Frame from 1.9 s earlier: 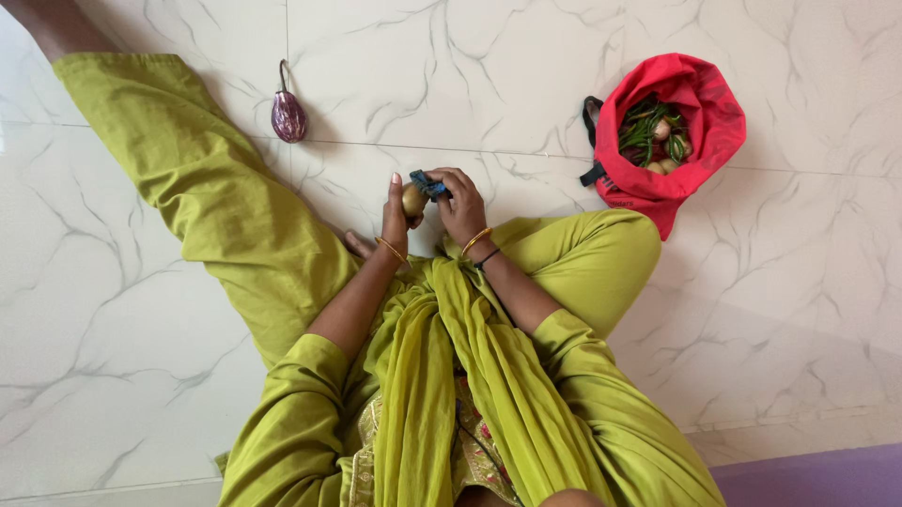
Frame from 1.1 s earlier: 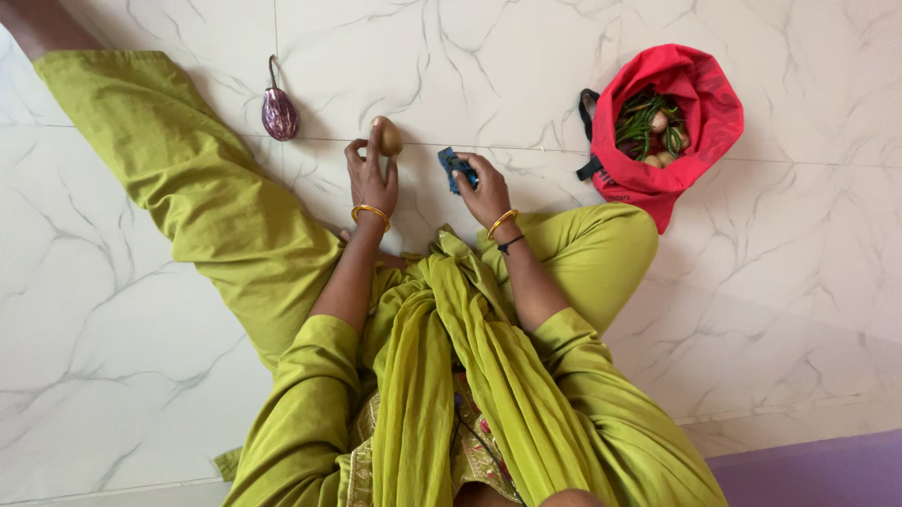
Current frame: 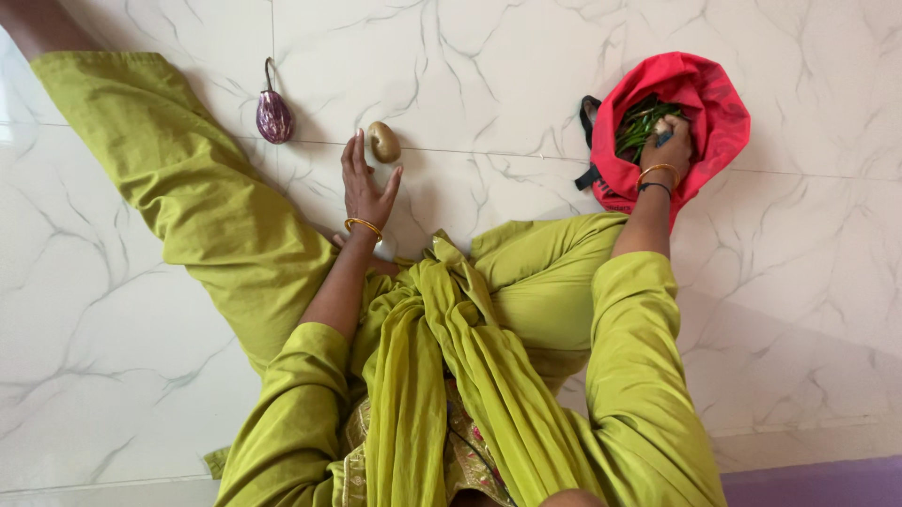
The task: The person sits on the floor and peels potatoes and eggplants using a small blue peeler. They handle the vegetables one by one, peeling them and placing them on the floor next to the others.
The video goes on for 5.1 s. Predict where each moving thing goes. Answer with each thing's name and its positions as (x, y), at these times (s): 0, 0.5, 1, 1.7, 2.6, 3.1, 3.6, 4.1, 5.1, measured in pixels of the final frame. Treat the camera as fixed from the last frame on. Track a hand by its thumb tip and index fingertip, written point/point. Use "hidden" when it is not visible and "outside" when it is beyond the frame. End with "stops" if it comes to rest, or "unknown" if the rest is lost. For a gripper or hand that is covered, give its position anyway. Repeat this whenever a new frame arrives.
small blue peeler: (662, 139) (658, 137) (687, 140) (436, 188) (425, 195) (412, 192) stops
small pinkish onion: (662, 127) (667, 128) (672, 129) (421, 217) (410, 208) stops
left hand: (401, 168)/(357, 129) (405, 176)/(398, 136) (412, 178)/(399, 139) (411, 197)/(425, 194) (407, 187)/(410, 195) (400, 191)/(415, 191) (397, 191)/(414, 190) (397, 192)/(412, 187) (391, 188)/(409, 195)
right hand: (653, 129)/(669, 114) (648, 133)/(669, 115) (685, 113)/(681, 125) (444, 189)/(432, 169) (426, 200)/(414, 186) (422, 196)/(407, 183) stops

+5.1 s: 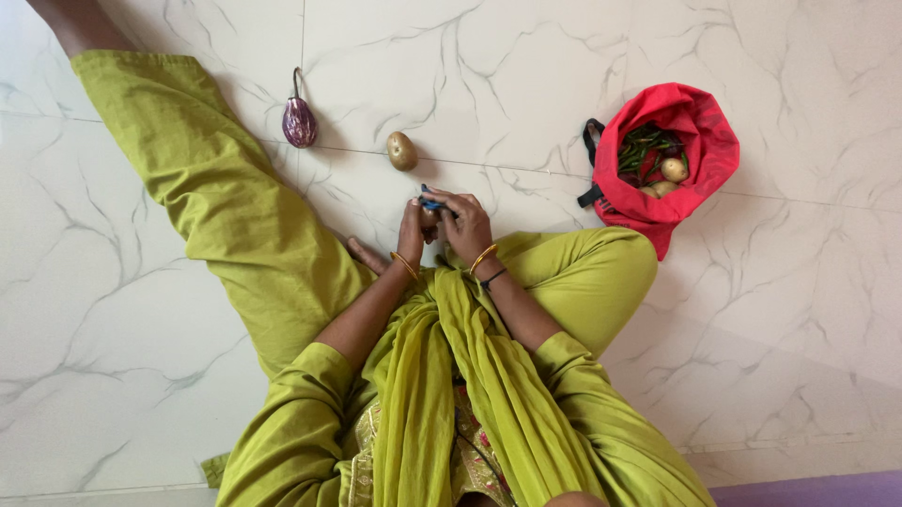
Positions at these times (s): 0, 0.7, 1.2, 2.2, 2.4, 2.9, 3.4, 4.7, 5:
small pinkish onion: (428, 217) (418, 201) (420, 207) (410, 190) (417, 196) (404, 181) (404, 187) (399, 193) (392, 191)
left hand: (411, 200)/(427, 208) (406, 188)/(416, 196) (424, 193)/(418, 204) (423, 185)/(406, 181) (428, 189)/(418, 192) (417, 181)/(393, 172) (402, 183)/(403, 173) (393, 183)/(399, 187) (401, 186)/(388, 184)
right hand: (442, 211)/(427, 193) (434, 203)/(431, 185) (443, 208)/(433, 186) (439, 205)/(435, 182) (443, 201)/(434, 179) (436, 200)/(433, 184) (431, 209)/(419, 186) (421, 208)/(420, 188) (423, 211)/(418, 190)

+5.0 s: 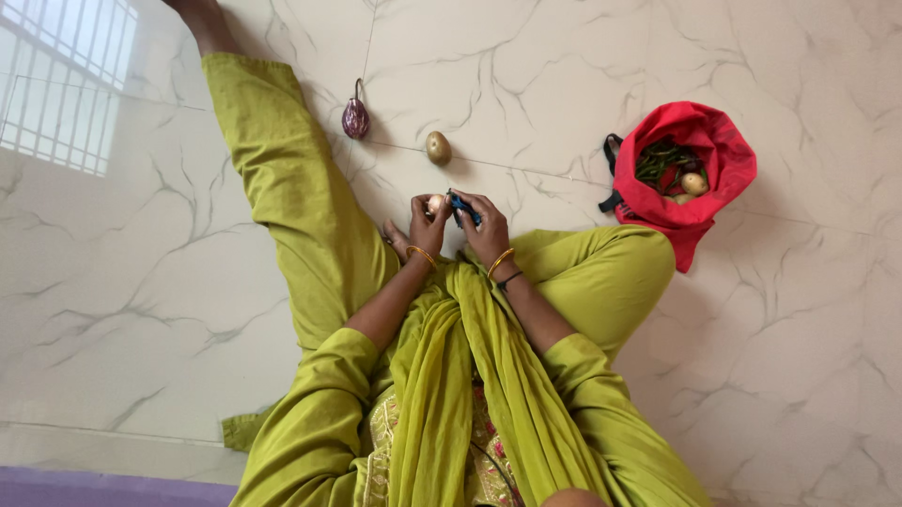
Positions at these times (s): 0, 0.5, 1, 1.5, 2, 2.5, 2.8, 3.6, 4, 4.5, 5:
small blue peeler: (464, 210) (472, 215) (470, 212) (460, 214) (459, 216) (462, 217) (461, 210) (464, 211) (456, 216) (447, 218) (454, 214)
left hand: (446, 200)/(435, 200) (456, 205)/(449, 197) (459, 214)/(453, 204) (444, 203)/(440, 209) (440, 202)/(431, 201) (449, 204)/(434, 194) (448, 204)/(448, 204) (448, 204)/(445, 204) (442, 204)/(429, 205) (429, 199)/(436, 194) (436, 199)/(435, 198)
right hand: (463, 216)/(459, 196) (472, 218)/(467, 199) (470, 216)/(468, 201) (464, 218)/(459, 201) (460, 224)/(455, 203) (461, 221)/(462, 204) (464, 217)/(459, 196) (464, 215)/(462, 195) (460, 224)/(451, 200) (453, 229)/(440, 202) (457, 223)/(448, 201)

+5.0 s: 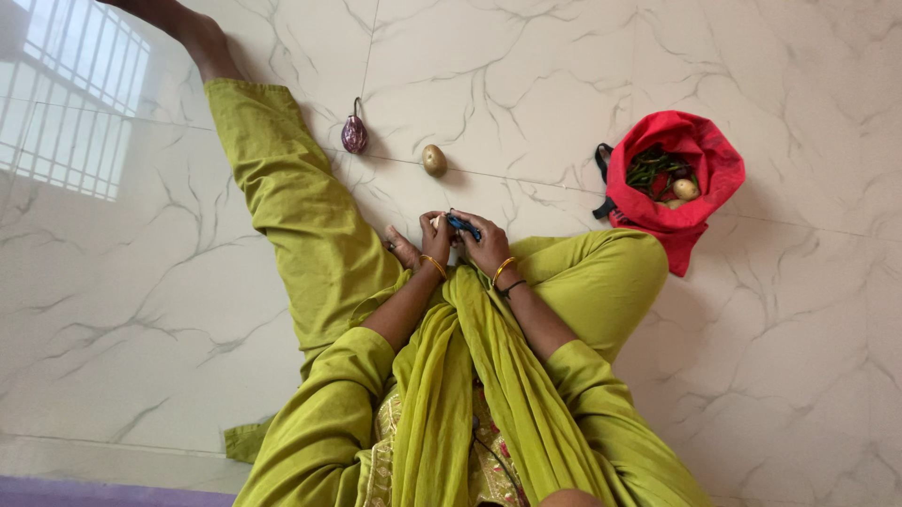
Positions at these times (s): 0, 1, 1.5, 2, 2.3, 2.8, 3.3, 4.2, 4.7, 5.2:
left hand: (442, 212)/(441, 211) (444, 213)/(456, 233) (448, 215)/(456, 223) (454, 216)/(460, 230) (435, 213)/(445, 218) (434, 211)/(436, 222) (427, 215)/(441, 216) (460, 221)/(458, 226) (450, 214)/(442, 211) (456, 216)/(448, 204)

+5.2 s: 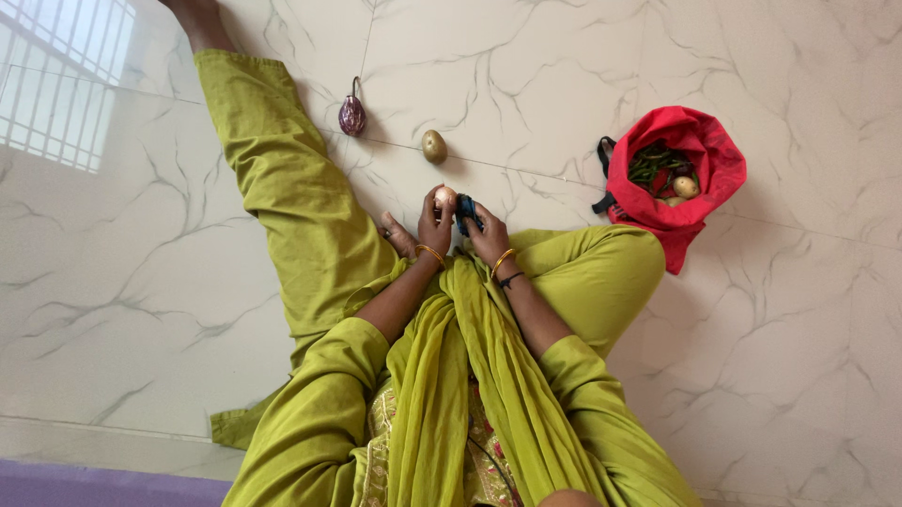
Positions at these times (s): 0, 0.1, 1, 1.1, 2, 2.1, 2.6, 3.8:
small blue peeler: (467, 211) (464, 212) (457, 219) (449, 217) (470, 219) (489, 199) hidden (592, 143)
small pinkish onion: (444, 197) (440, 198) (436, 213) (432, 210) (456, 209) (478, 187) (499, 165) (485, 159)
left hand: (450, 201)/(443, 187) (449, 199)/(439, 190) (440, 200)/(442, 202) (433, 199)/(435, 202) (452, 206)/(450, 194) (458, 211)/(446, 197) stops
right hand: (467, 218)/(465, 200) (468, 220)/(465, 197) (464, 226)/(454, 199) (461, 228)/(446, 201) (453, 221)/(460, 193) (469, 204)/(482, 175) (498, 178)/(499, 148) (584, 145)/(598, 112)

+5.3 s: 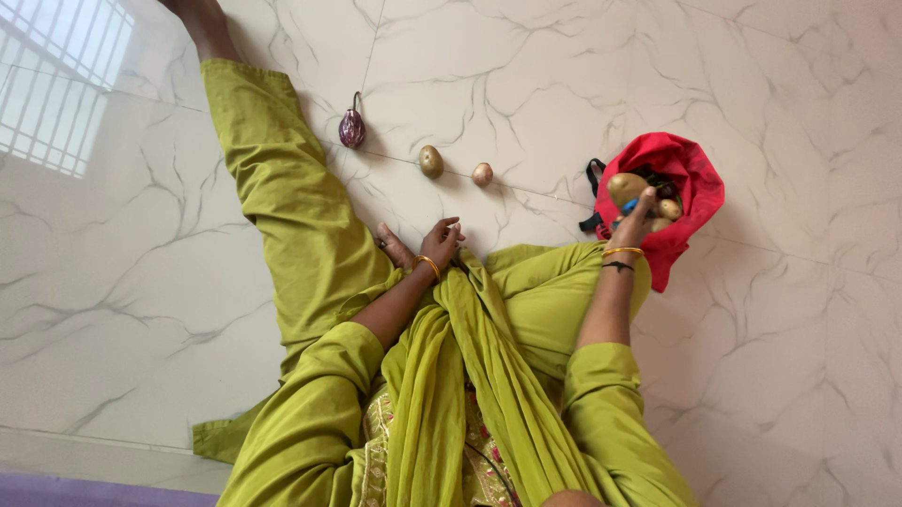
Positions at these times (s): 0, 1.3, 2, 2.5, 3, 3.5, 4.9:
small blue peeler: (629, 207) (447, 223) (453, 217) (461, 220) (463, 223) (473, 219) (454, 227)
large tan potato: (627, 190) (438, 231) (449, 235) (452, 238) (454, 240) (450, 232) (443, 239)
left hand: (459, 224)/(458, 218) (426, 205)/(445, 209) (442, 210)/(462, 219) (444, 212)/(464, 229) (450, 220)/(457, 222) (457, 220)/(449, 220) (434, 220)/(454, 228)
right hand: (654, 188)/(642, 193) (462, 232)/(436, 204) (458, 212)/(455, 201) (461, 214)/(458, 205) (463, 216)/(459, 207) (466, 212)/(462, 202) (455, 224)/(448, 214)

